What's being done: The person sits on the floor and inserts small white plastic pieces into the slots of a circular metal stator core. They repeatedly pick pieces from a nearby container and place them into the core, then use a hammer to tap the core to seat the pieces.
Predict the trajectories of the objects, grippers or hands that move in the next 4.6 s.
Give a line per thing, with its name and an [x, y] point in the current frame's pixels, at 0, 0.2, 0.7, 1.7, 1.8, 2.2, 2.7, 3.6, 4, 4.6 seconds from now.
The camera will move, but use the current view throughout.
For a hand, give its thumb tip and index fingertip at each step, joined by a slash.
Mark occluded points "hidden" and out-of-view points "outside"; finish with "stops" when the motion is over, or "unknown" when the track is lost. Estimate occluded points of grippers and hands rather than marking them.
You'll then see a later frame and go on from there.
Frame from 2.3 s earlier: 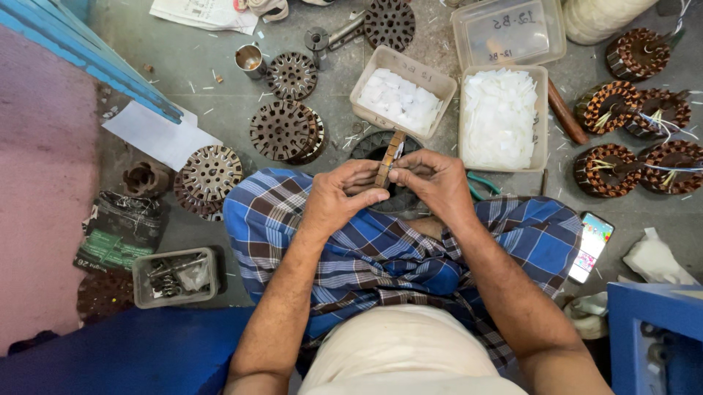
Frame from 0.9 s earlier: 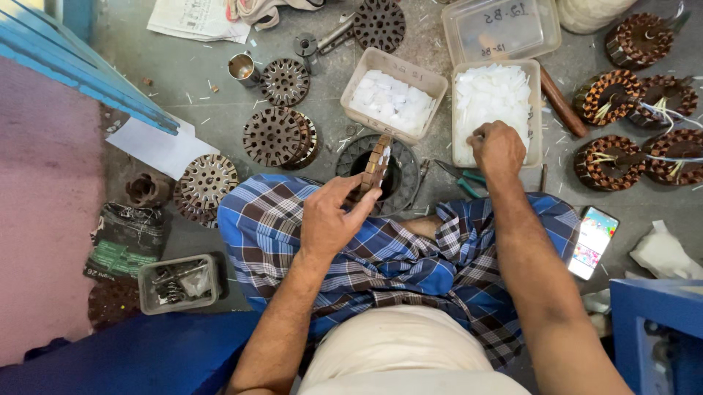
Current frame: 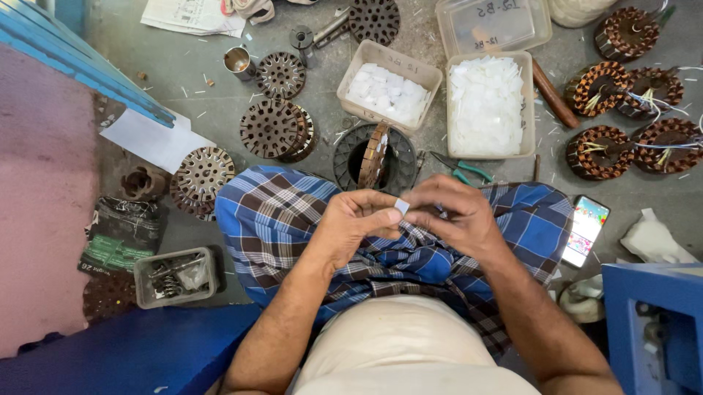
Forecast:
small white plastic piece: [401, 206] [402, 205] [390, 220] [386, 181] [386, 177] [384, 164] hidden hidden hidden hidden
left hand: [393, 212]/[398, 203] [397, 213]/[398, 203] [386, 215]/[379, 214] [376, 188]/[370, 161] [377, 188]/[371, 163] [375, 188]/[371, 160] [375, 189]/[371, 160] [372, 175]/[362, 161] [370, 181]/[362, 168] [373, 180]/[364, 172]
right hand: [412, 219]/[408, 197] [412, 213]/[412, 202] [397, 233]/[395, 215] [388, 166]/[390, 158] [389, 166]/[391, 158] [393, 168]/[392, 161] [385, 175]/[386, 164] [467, 133]/[475, 121] [476, 123]/[481, 120] [480, 122]/[482, 118]

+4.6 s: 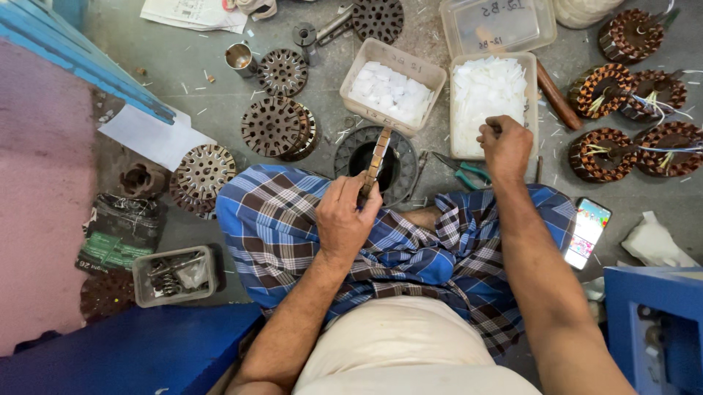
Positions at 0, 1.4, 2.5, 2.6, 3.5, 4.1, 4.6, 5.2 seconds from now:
small white plastic piece: hidden [397, 228] [387, 172] [384, 173] hidden hidden hidden hidden
left hand: [376, 185]/[367, 177] [394, 224]/[388, 223] [372, 193]/[370, 171] [370, 191]/[369, 168] [379, 201]/[368, 170] [372, 186]/[364, 174] [368, 191]/[357, 178] [384, 208]/[387, 201]
right hand: [483, 125]/[485, 121] [404, 247]/[401, 223] [390, 181]/[392, 167] [394, 186]/[396, 160] [384, 184]/[388, 173] [474, 134]/[480, 123] [482, 131]/[487, 125] [456, 173]/[453, 168]

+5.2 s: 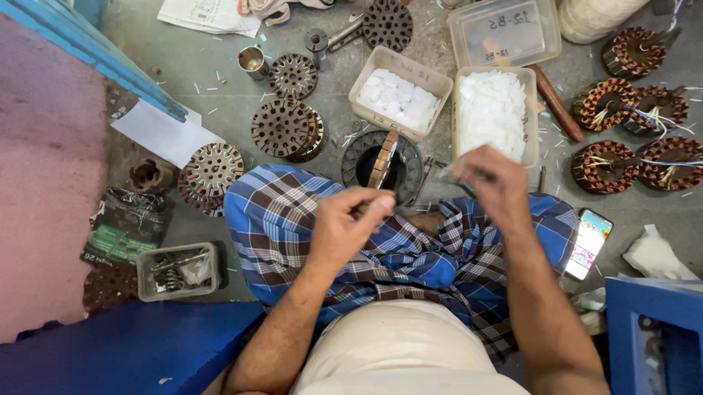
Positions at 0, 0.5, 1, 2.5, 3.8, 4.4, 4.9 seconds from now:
small white plastic piece: hidden [412, 231] [408, 229] [383, 170] hidden hidden hidden
left hand: [387, 203]/[390, 197] [404, 233]/[407, 229] [405, 231]/[406, 226] [371, 193]/[366, 165] [373, 193]/[359, 165] [373, 187]/[360, 172] [369, 189]/[363, 179]
right hand: [458, 172]/[455, 167] [422, 233]/[417, 222] [416, 229]/[417, 219] [391, 180]/[393, 160] [424, 157]/[426, 143] [478, 139]/[480, 132] [487, 136]/[496, 116]

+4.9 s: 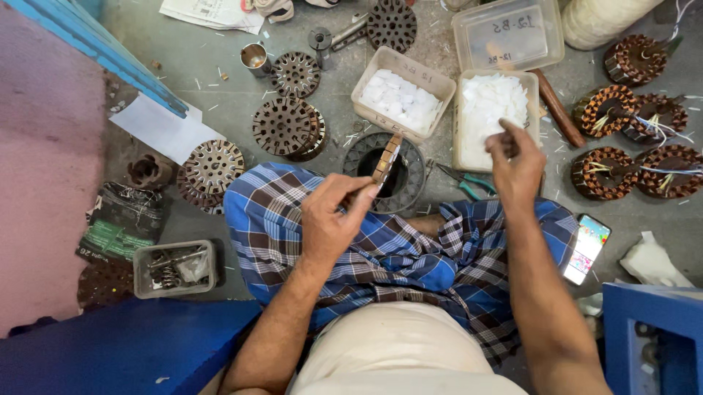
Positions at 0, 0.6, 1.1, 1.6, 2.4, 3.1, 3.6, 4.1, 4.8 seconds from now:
small white plastic piece: hidden [410, 216] [400, 224] [396, 188] [393, 180] [391, 174] hidden hidden hidden
left hand: [374, 189]/[368, 179] [405, 220]/[404, 213] [394, 220]/[391, 216] [381, 200]/[380, 190] [376, 188]/[377, 167] [373, 189]/[373, 161] [377, 191]/[378, 169] [376, 189]/[371, 164] [373, 183]/[366, 166]
right hand: [490, 139]/[499, 120] [419, 225]/[420, 214] [407, 240]/[407, 218] [406, 195]/[406, 183] [390, 177]/[395, 170] [395, 184]/[400, 163] [392, 179]/[396, 173] [387, 184]/[388, 174] [478, 142]/[483, 132]

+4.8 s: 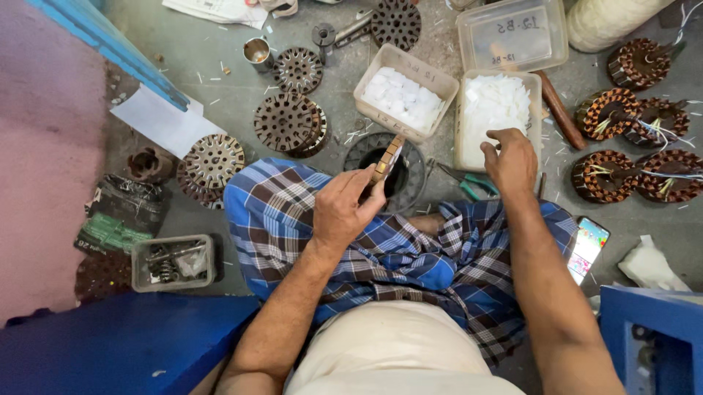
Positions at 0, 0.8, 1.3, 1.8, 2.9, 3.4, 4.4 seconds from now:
small white plastic piece: hidden [455, 161] [408, 210] [398, 222] hidden [394, 184] hidden
left hand: [380, 184]/[373, 166] [388, 199]/[385, 198] [401, 218]/[402, 209] [393, 216]/[391, 212] [378, 187]/[380, 171] [379, 188]/[381, 169] [380, 184]/[375, 161]
right hand: [484, 146]/[490, 136] [467, 169]/[470, 164] [416, 219]/[419, 203] [404, 232]/[403, 215] [395, 177]/[399, 170] [398, 180]/[399, 174] [396, 184]/[397, 167]

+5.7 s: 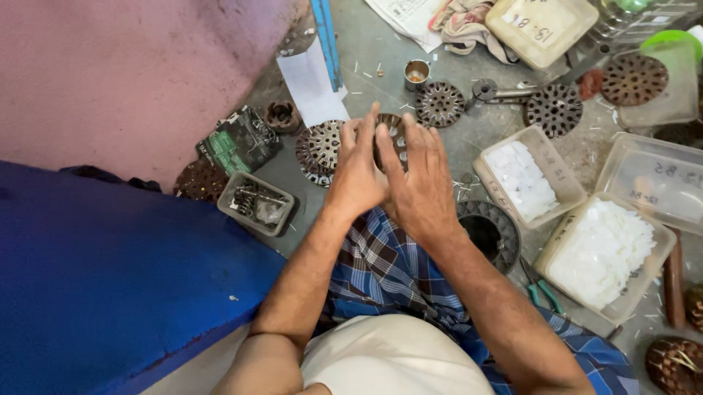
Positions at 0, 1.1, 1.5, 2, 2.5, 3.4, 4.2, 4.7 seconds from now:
round slotted metal stator core: [388, 145] [323, 139] [318, 137] [312, 152] [309, 148] [304, 147] stops
left hand: [397, 160]/[372, 100] [350, 165]/[347, 118] [343, 161]/[326, 109] [343, 170]/[309, 113] [339, 173]/[336, 127] [414, 183]/[432, 121] [419, 177]/[441, 120] [531, 102]/[519, 92]
right hand: [382, 183]/[383, 124] [454, 235]/[493, 193] [453, 238]/[491, 199] [454, 242]/[479, 208] [457, 243]/[480, 210] [583, 270]/[607, 260] [553, 259]/[573, 253] [574, 256]/[580, 257]

